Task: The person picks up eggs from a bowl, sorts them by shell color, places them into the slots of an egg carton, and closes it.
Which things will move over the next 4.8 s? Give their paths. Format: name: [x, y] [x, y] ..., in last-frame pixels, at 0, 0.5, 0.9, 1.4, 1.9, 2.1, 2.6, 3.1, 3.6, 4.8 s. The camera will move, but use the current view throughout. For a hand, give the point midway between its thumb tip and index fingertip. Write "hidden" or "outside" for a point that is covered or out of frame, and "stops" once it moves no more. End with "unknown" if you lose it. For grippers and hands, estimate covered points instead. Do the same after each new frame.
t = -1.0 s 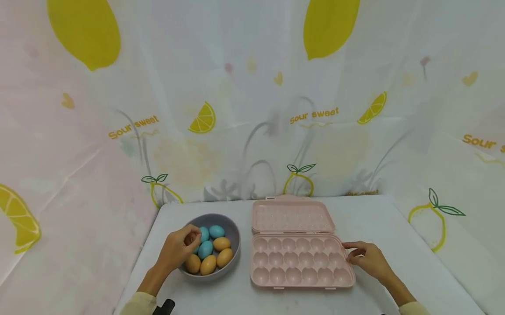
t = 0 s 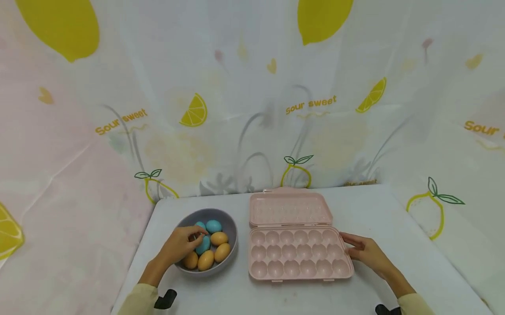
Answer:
orange-brown egg: [222, 252] [222, 252] [224, 250] [223, 251] [221, 239] [222, 235] [234, 226] [251, 228] [258, 232] [260, 238]
left hand: [201, 237] [215, 248] [220, 254] [222, 253] [221, 244] [222, 239] [234, 230] [252, 230] [257, 234] [258, 239]

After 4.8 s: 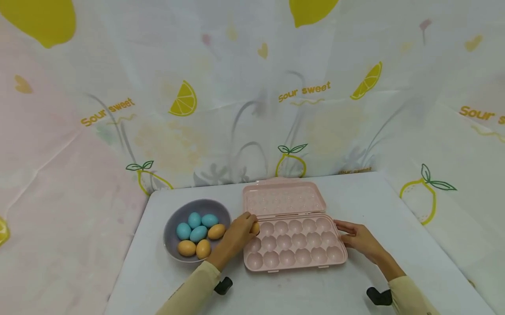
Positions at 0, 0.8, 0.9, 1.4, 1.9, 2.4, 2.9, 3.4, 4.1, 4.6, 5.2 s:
orange-brown egg: [216, 232] [216, 232] [216, 232] [216, 232] [218, 233] [217, 232] [216, 233] [216, 235] [216, 234] [216, 231] [219, 214]
left hand: [252, 230] [252, 225] [249, 220] [220, 218] [215, 235] [215, 233] [217, 235] [216, 236] [216, 236] [217, 235] [220, 213]

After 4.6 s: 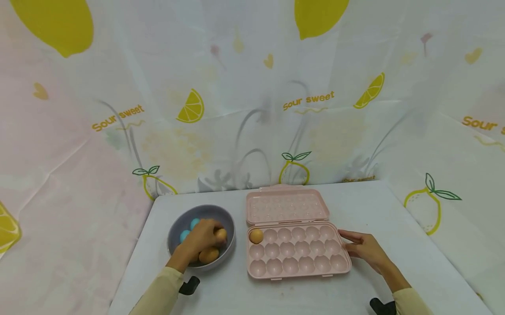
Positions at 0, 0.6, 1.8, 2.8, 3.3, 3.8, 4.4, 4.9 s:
orange-brown egg: [221, 234] [224, 218] [239, 217] [238, 220] [241, 220] [243, 221] [248, 222] [249, 224]
left hand: [221, 240] [224, 218] [238, 217] [238, 220] [241, 222] [244, 221] [248, 224] [249, 225]
right hand: [337, 239] [336, 239] [338, 246] [338, 253] stops

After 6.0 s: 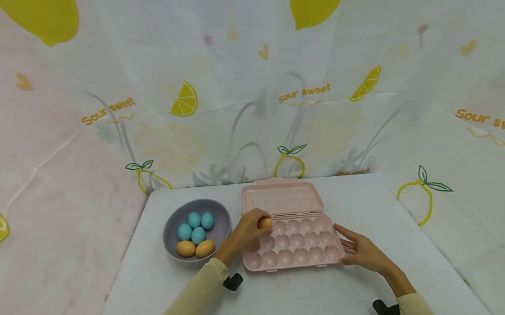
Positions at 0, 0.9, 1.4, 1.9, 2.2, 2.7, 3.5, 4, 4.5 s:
orange-brown egg: [204, 249] [204, 249] [204, 249] [204, 249] [204, 249] [207, 248] [214, 227] [226, 216] [239, 209]
left hand: [266, 224] [265, 224] [240, 223] [210, 238] [209, 241] [206, 250] [215, 227] [225, 216] [240, 209]

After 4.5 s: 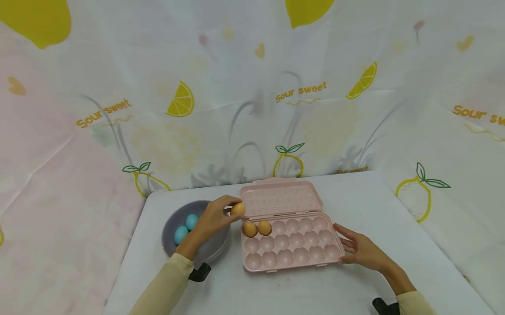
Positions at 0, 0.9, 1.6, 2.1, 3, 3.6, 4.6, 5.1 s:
orange-brown egg: [238, 210] [273, 212] [279, 221] [280, 225] [275, 225] stops
left hand: [238, 210] [275, 214] [281, 222] [280, 224] [253, 225] [207, 243] unknown

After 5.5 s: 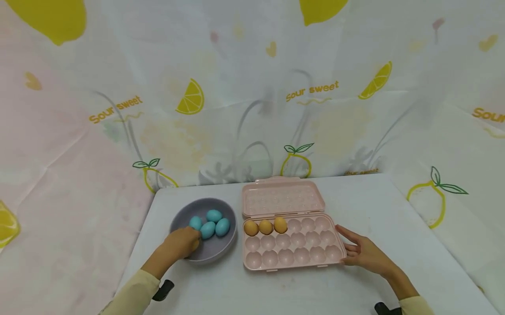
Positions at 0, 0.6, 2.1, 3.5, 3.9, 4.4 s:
orange-brown egg: [194, 244] [213, 220] [278, 206] [296, 221] [296, 225] [297, 226]
left hand: [191, 242] [212, 223] [278, 209] [297, 223] stops

